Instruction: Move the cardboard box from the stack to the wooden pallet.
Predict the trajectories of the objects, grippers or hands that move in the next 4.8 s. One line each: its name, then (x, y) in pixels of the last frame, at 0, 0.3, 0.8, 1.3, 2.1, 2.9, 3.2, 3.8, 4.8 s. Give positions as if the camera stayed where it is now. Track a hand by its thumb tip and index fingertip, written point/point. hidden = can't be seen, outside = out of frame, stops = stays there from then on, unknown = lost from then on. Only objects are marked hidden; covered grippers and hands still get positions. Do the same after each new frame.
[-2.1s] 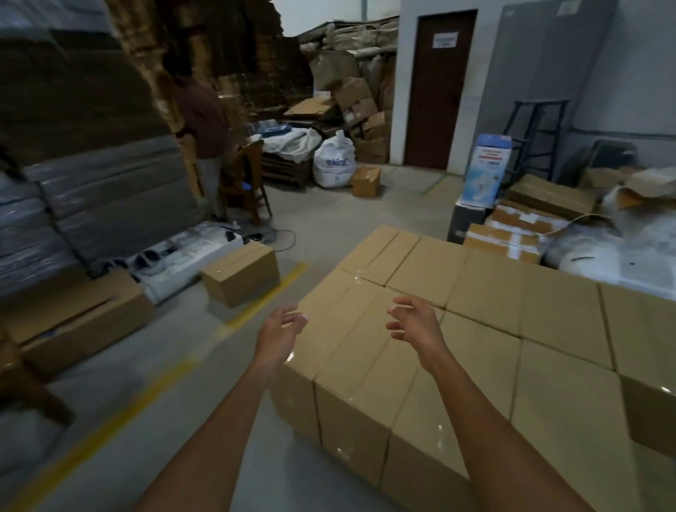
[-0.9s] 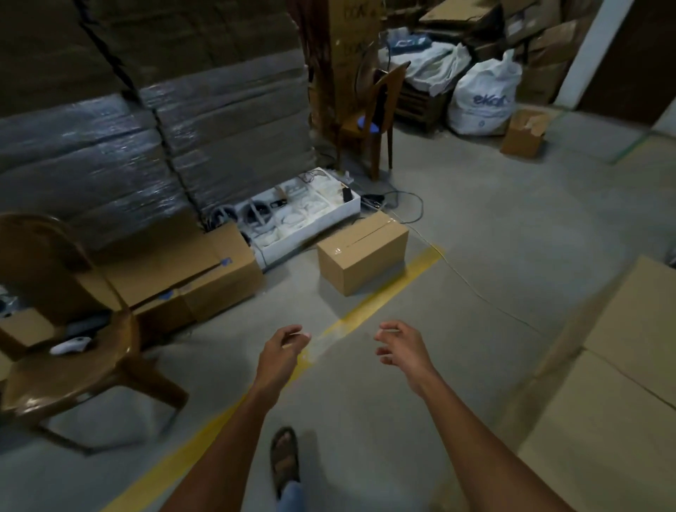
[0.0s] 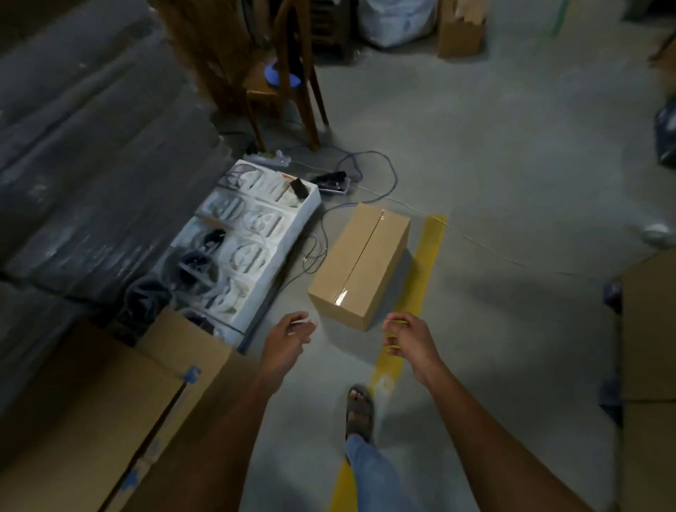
long taped brown cardboard box: (360, 264) (360, 264) (363, 261) (366, 251) (645, 199) hidden hidden hidden hidden
left hand: (314, 320)/(311, 313) (326, 276)/(323, 274) (334, 273)/(324, 267) (341, 246)/(329, 240) (583, 200)/(523, 103) unknown
right hand: (385, 323)/(385, 319) (370, 288)/(370, 286) (361, 281)/(378, 285) (382, 251)/(397, 253) outside unknown

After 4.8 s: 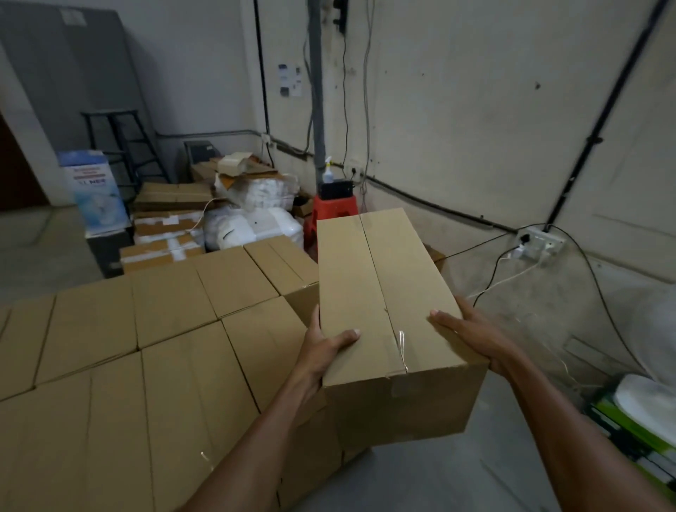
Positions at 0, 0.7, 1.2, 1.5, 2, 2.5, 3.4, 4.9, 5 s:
long taped brown cardboard box: (389, 317) (382, 288) (364, 300) (353, 309) (350, 319) (354, 306) (334, 316) (339, 327) (341, 327)
left hand: (362, 332)/(330, 302) (376, 308)/(346, 301) (369, 335)/(337, 327) (363, 344)/(330, 339) (357, 357)/(330, 347) (344, 301)/(324, 294) (325, 279)/(317, 271) (332, 280)/(333, 277) (338, 284)/(338, 278)
right hand: (434, 312)/(439, 294) (410, 286)/(408, 274) (392, 309)/(387, 298) (383, 318)/(379, 310) (380, 335)/(377, 322) (368, 299)/(370, 293) (325, 281)/(327, 279) (337, 294)/(341, 294) (345, 299)/(349, 301)

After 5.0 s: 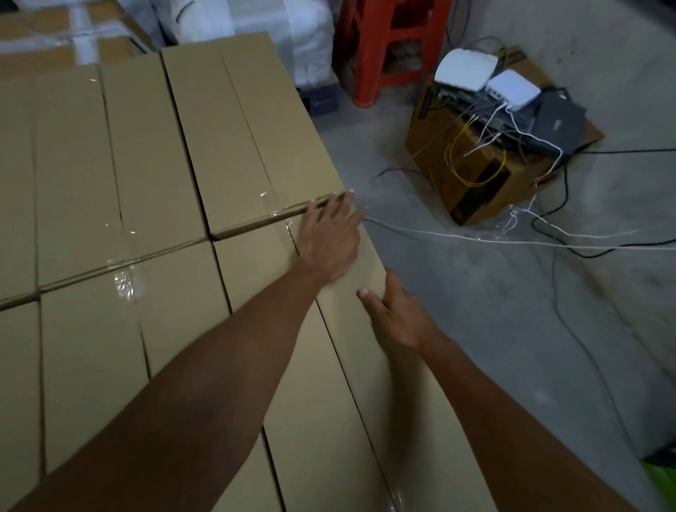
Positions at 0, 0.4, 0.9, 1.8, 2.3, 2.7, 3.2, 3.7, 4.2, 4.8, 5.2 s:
long taped brown cardboard box: (338, 354) (352, 382) (348, 386) stops
left hand: (357, 229)/(363, 206) (419, 369)/(420, 325) outside/(451, 458) outside outside outside outside outside outside outside outside
right hand: (363, 289)/(374, 279) (419, 421)/(430, 375) (443, 468)/(455, 410) outside/(402, 471) outside outside outside outside outside outside outside

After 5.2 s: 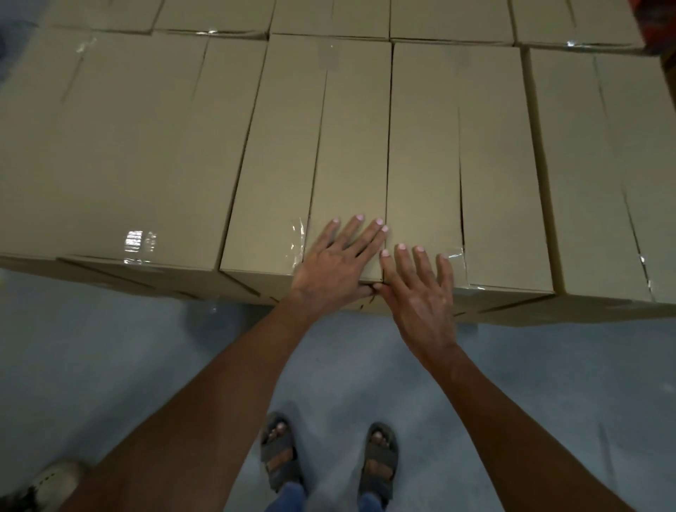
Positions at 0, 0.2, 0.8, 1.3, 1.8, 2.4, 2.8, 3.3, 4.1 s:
left hand: (378, 286)/(382, 226) (331, 284)/(330, 220) (222, 267)/(223, 225) (125, 263)/(108, 203) (92, 263)/(78, 209) outside outside (30, 76)/(6, 50) (66, 39)/(37, 14)
right hand: (383, 280)/(393, 250) (386, 278)/(396, 248) (213, 267)/(225, 238) (213, 267)/(221, 242) (94, 262)/(104, 232) (74, 265)/(74, 233) outside/(38, 191) (40, 63)/(61, 37) (54, 41)/(86, 18)

